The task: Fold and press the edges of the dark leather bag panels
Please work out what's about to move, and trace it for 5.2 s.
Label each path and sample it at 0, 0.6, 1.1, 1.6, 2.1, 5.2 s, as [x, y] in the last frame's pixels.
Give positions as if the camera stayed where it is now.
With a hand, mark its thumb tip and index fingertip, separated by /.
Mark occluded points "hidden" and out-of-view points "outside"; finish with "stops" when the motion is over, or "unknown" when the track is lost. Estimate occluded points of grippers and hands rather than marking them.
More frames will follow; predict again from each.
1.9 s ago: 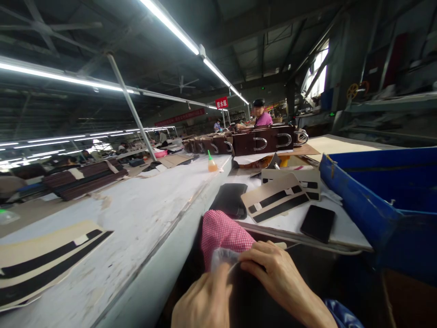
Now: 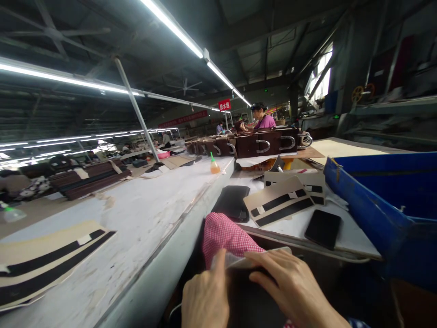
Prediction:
dark leather panel with beige backing: [251, 296] [260, 283] [263, 285] [264, 288] [273, 292] [286, 287]
left hand: [214, 273]/[223, 249] [215, 292]/[226, 267] [222, 296]/[234, 277] [215, 284]/[229, 291] [230, 285]/[237, 307] [264, 268]/[268, 267]

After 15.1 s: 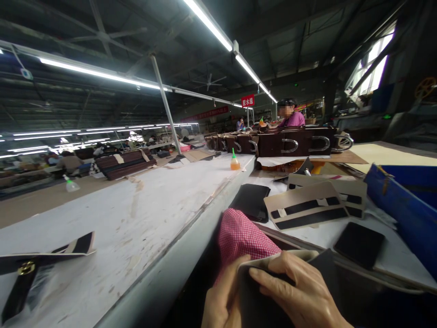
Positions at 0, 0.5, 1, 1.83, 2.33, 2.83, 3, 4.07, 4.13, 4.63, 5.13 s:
dark leather panel: [277, 299] [280, 300] [280, 302] [277, 309] [283, 310] [285, 302] [289, 298] [278, 284] [280, 284] [298, 292] [303, 296]
beige panel with black strips: [280, 258] [287, 256] [293, 256] [292, 254] [302, 254] [315, 253] [311, 252] [286, 248] [284, 249] [294, 255] [303, 255]
left hand: [243, 279]/[247, 263] [240, 284]/[249, 263] [242, 292]/[244, 266] unknown
right hand: [264, 278]/[250, 269] [267, 275]/[254, 270] [266, 274]/[252, 269] [275, 263]/[268, 258] [273, 266]/[264, 261] [271, 255]/[266, 265] [263, 251]/[257, 262] [312, 250]/[300, 248] [313, 251]/[302, 252] [329, 253]/[328, 258] unknown

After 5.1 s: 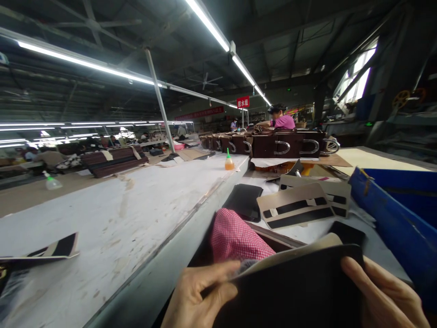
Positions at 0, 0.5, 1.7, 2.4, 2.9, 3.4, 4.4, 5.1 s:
dark leather panel: [294, 292] [306, 297] [300, 295] [309, 297] [315, 299] [312, 294] [319, 292] [304, 278]
beige panel with black strips: [294, 252] [305, 260] [292, 255] [305, 256] [325, 259] [307, 253] [323, 253] hidden
left hand: [233, 283]/[248, 279] [250, 279]/[253, 302] [256, 299]/[266, 274] [274, 285]/[285, 278] [269, 273]/[284, 292] [268, 288]/[289, 273] [292, 269]/[306, 262] unknown

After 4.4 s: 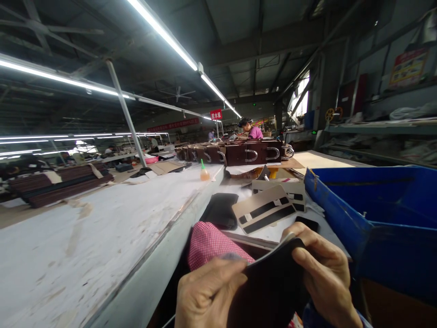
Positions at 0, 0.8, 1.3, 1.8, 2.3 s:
dark leather panel: [270, 290] [259, 279] [260, 282] [271, 293] [182, 297]
right hand: [293, 244]/[294, 260] [267, 240]/[272, 254] [266, 238]/[277, 238] [277, 236]/[277, 263] [222, 263]/[217, 262]

